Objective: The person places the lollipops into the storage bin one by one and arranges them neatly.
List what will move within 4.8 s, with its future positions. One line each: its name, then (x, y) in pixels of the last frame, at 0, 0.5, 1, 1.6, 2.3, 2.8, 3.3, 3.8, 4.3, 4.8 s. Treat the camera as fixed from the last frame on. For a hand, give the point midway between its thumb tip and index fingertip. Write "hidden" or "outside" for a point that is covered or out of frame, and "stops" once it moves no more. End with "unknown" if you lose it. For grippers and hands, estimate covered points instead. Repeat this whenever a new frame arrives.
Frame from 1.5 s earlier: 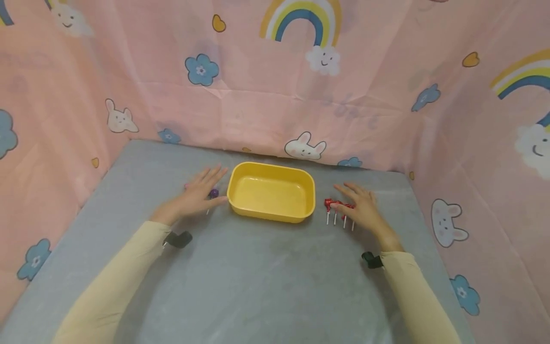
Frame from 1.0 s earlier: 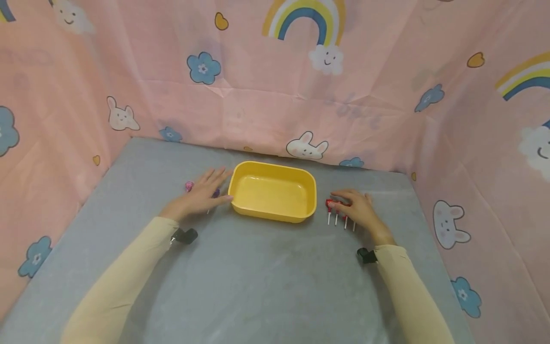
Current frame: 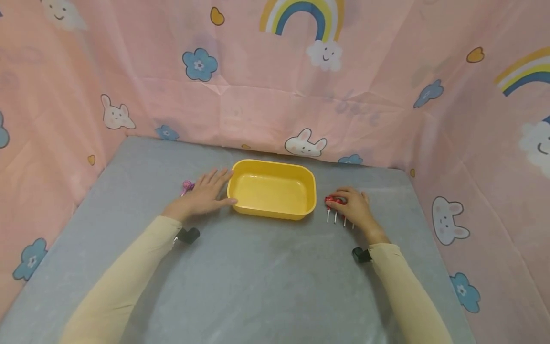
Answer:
red lollipop: (329, 205) (329, 206) (330, 205) (331, 200) (328, 186) (323, 178) (315, 175) (305, 174) (297, 174) (287, 175)
right hand: (336, 198) (337, 199) (337, 198) (338, 192) (334, 180) (328, 173) (321, 169) (310, 169) (302, 169) (293, 172)

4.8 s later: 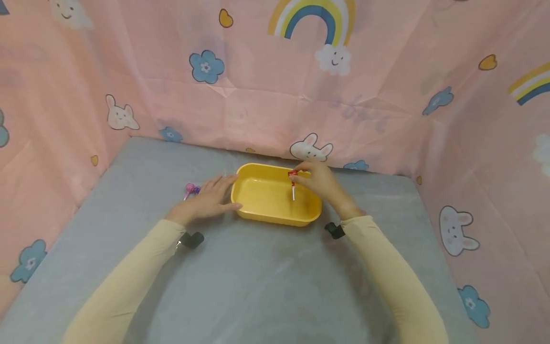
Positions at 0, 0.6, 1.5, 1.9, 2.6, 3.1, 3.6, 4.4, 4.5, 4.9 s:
red lollipop: (293, 180) (280, 181) (267, 179) (262, 182) (251, 183) (249, 185) (248, 188) stops
right hand: (298, 177) (286, 177) (274, 175) (269, 177) (259, 177) (257, 179) (256, 181) (254, 185) stops

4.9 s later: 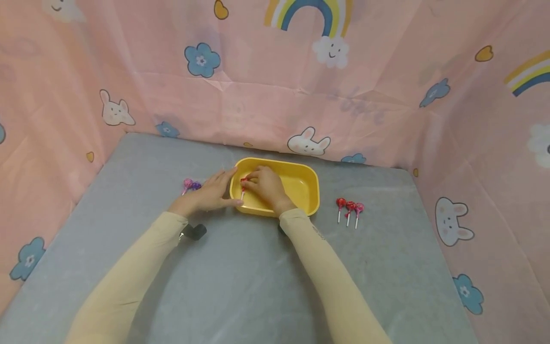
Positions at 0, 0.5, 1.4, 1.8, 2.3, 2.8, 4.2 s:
right hand: (251, 181) (252, 181) (252, 179) (253, 179) (253, 179) (253, 180) (294, 174)

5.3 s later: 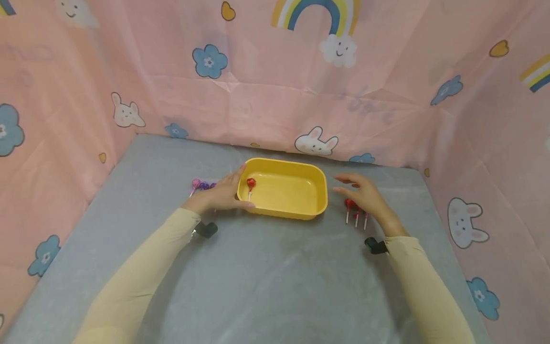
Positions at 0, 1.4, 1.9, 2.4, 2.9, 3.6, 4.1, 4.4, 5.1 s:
right hand: (341, 183) (356, 199) (356, 201) (356, 201) (356, 201) (356, 201) (357, 199) (357, 197) (357, 192)

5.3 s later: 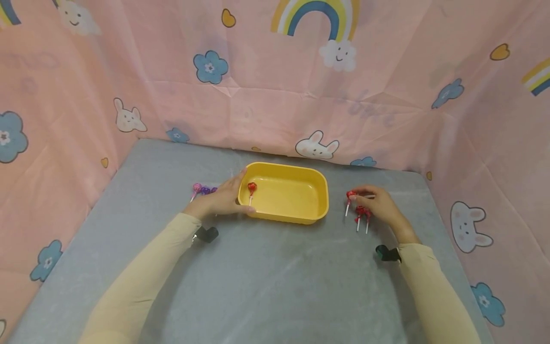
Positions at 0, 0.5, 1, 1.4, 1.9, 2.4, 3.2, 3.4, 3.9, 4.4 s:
red lollipop: (349, 200) (343, 194) (335, 190) (327, 186) (316, 185) (303, 183) (287, 185) (282, 185) (274, 185) (269, 186)
right hand: (358, 193) (351, 188) (342, 184) (334, 181) (322, 179) (310, 178) (295, 180) (289, 181) (282, 181) (277, 181)

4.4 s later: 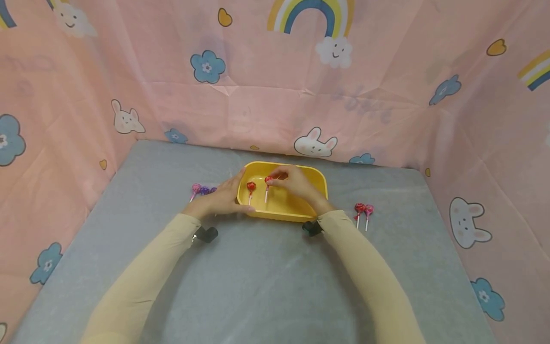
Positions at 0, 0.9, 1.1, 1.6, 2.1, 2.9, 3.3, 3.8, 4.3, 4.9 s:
red lollipop: (268, 184) (260, 186) (260, 186) (261, 189) stops

